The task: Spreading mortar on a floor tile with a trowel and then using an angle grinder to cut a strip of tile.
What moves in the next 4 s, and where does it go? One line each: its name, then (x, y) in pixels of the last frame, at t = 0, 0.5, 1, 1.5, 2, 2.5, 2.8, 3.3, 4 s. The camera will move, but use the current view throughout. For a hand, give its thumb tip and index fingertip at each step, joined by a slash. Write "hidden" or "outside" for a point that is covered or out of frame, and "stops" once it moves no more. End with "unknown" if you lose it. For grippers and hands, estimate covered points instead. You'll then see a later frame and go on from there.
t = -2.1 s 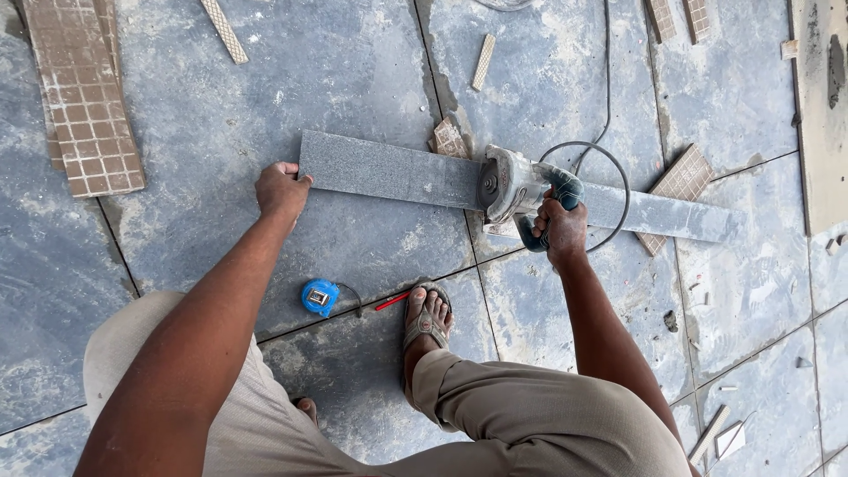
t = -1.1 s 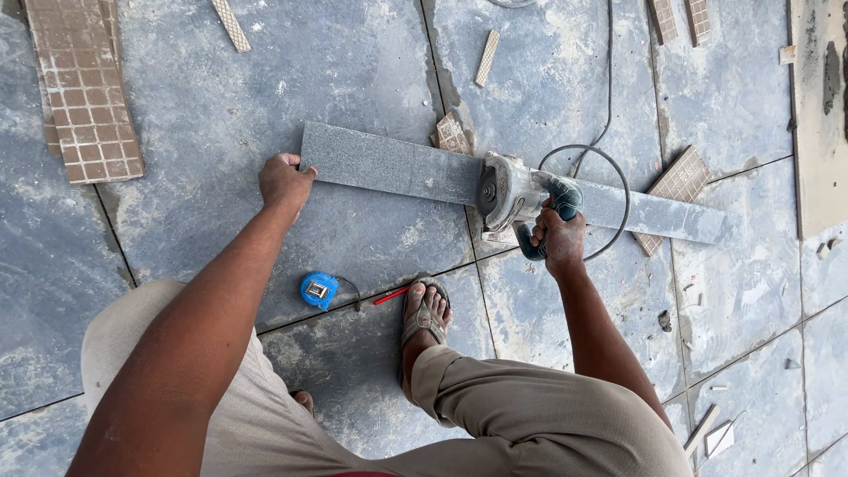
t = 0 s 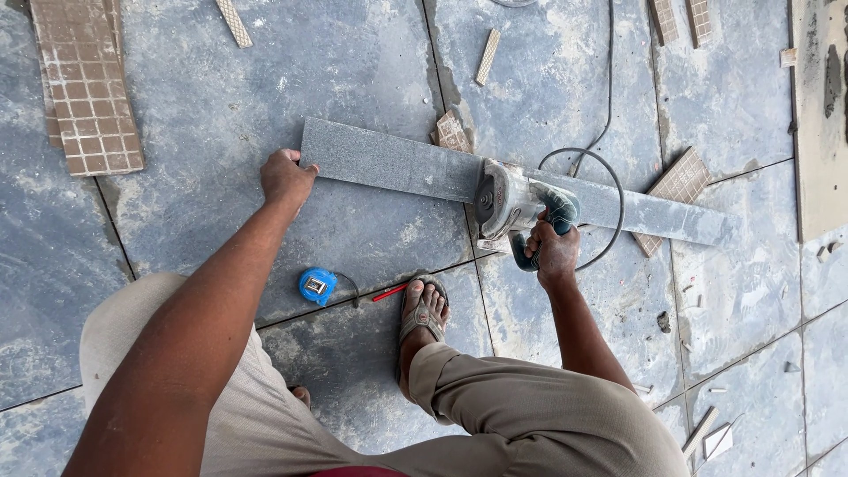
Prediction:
handheld electric tile cutter (angle grinder): (521, 204) (521, 196) (523, 182) (525, 170) (527, 163) (525, 170) (525, 176) (521, 183) (518, 192)
right hand: (538, 226)/(539, 217) (541, 216)/(541, 206) (543, 201)/(544, 194) (546, 189)/(546, 180) (547, 182)/(547, 173) (546, 190)/(547, 180) (544, 196)/(545, 187) (543, 204)/(543, 195) (539, 214)/(541, 205)

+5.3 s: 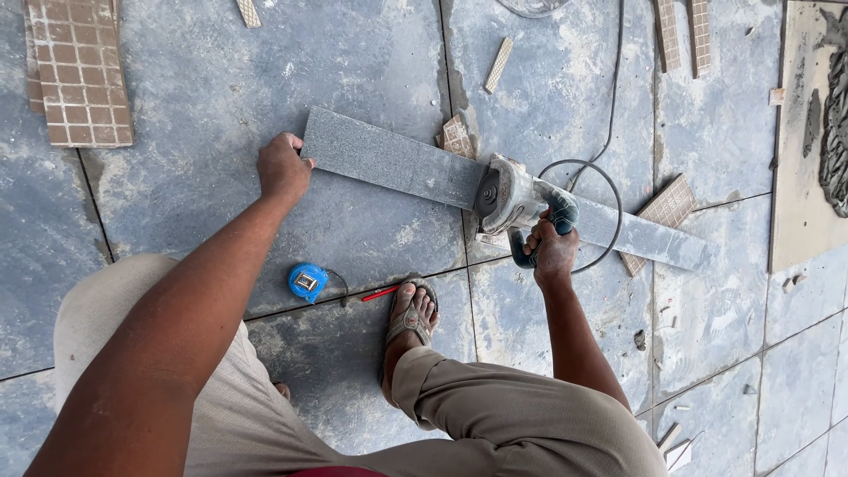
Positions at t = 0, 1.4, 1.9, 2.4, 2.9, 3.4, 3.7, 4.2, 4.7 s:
handheld electric tile cutter (angle grinder): (521, 200) (526, 178) (528, 172) (527, 173) (525, 181) (521, 186) (520, 190) (519, 198) (516, 204)
right hand: (540, 224)/(541, 215) (546, 201)/(548, 193) (548, 194)/(550, 186) (546, 195)/(548, 187) (544, 204)/(546, 195) (541, 209)/(544, 200) (540, 214)/(543, 204) (538, 221)/(540, 212) (535, 228)/(537, 219)

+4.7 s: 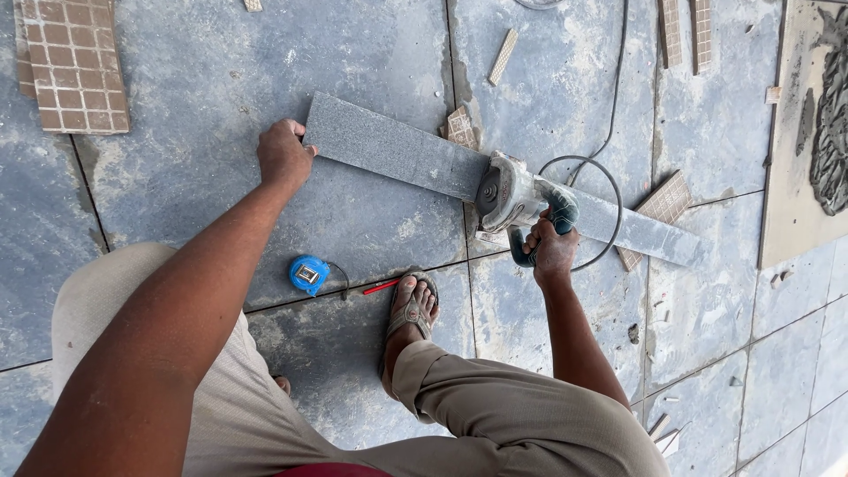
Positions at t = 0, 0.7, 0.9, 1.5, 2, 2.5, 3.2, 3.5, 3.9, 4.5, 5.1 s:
handheld electric tile cutter (angle grinder): (521, 199) (519, 204) (520, 203) (525, 186) (528, 171) (530, 166) (527, 175) (525, 182) (522, 192) (518, 200) (517, 204)
right hand: (539, 223)/(541, 214) (536, 231)/(538, 222) (537, 230)/(538, 221) (543, 211)/(544, 202) (547, 196)/(549, 186) (548, 189)/(550, 181) (546, 199)/(548, 191) (544, 206)/(546, 197) (541, 217)/(542, 208) (536, 226)/(537, 218) (534, 232)/(536, 222)

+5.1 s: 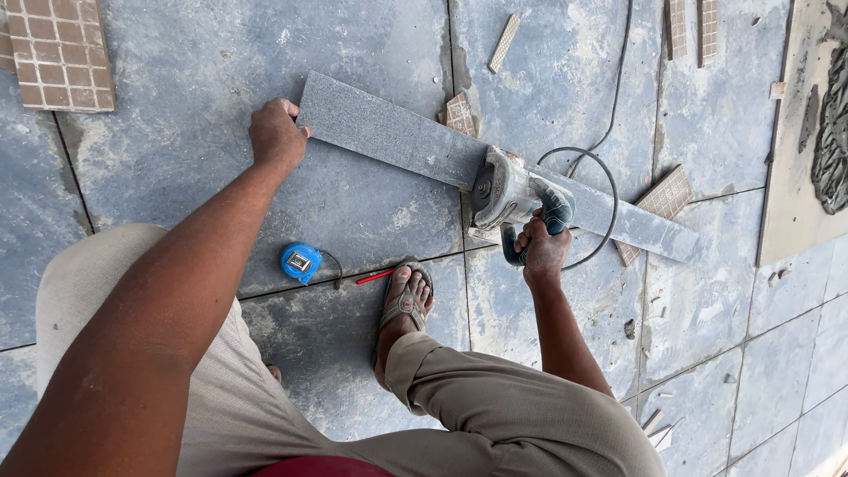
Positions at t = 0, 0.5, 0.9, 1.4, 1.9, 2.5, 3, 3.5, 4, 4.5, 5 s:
handheld electric tile cutter (angle grinder): (515, 193) (523, 176) (527, 159) (528, 152) (526, 161) (522, 174) (518, 187) (515, 194) (521, 176) (526, 157) (525, 160)
right hand: (532, 223)/(534, 213) (539, 202)/(541, 194) (544, 184)/(546, 176) (546, 176)/(548, 168) (543, 186)/(546, 177) (538, 200)/(541, 192) (534, 214)/(536, 206) (531, 223)/(532, 214) (537, 203)/(539, 195) (544, 182)/(546, 174) (543, 185)/(546, 176)

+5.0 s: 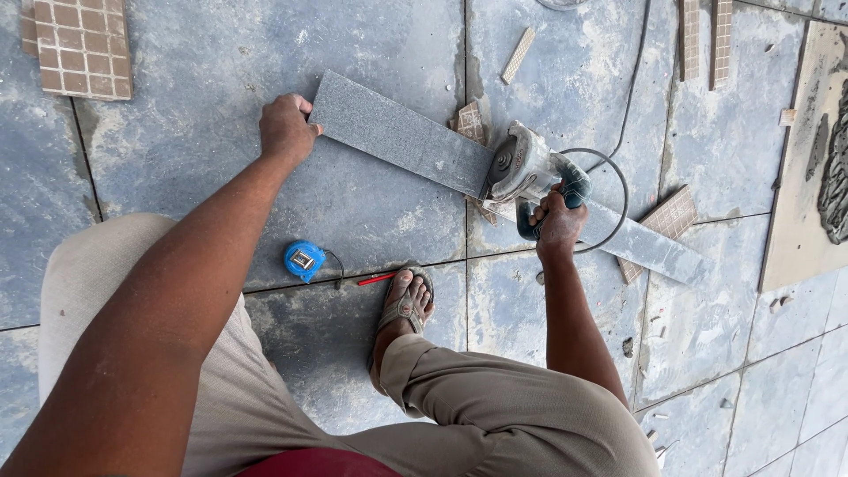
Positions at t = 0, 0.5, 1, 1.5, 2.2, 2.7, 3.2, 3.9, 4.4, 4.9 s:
handheld electric tile cutter (angle grinder): (533, 171) (529, 184) (525, 192) (522, 201) (521, 201) (530, 177) (538, 160) (531, 172) (528, 183) (524, 193)
right hand: (549, 196)/(553, 188) (544, 211)/(547, 202) (541, 219)/(543, 212) (536, 229)/(540, 221) (536, 230)/(538, 221) (545, 205)/(548, 195) (552, 183)/(554, 176) (548, 198)/(551, 190) (544, 209)/(546, 201) (540, 220)/(542, 212)

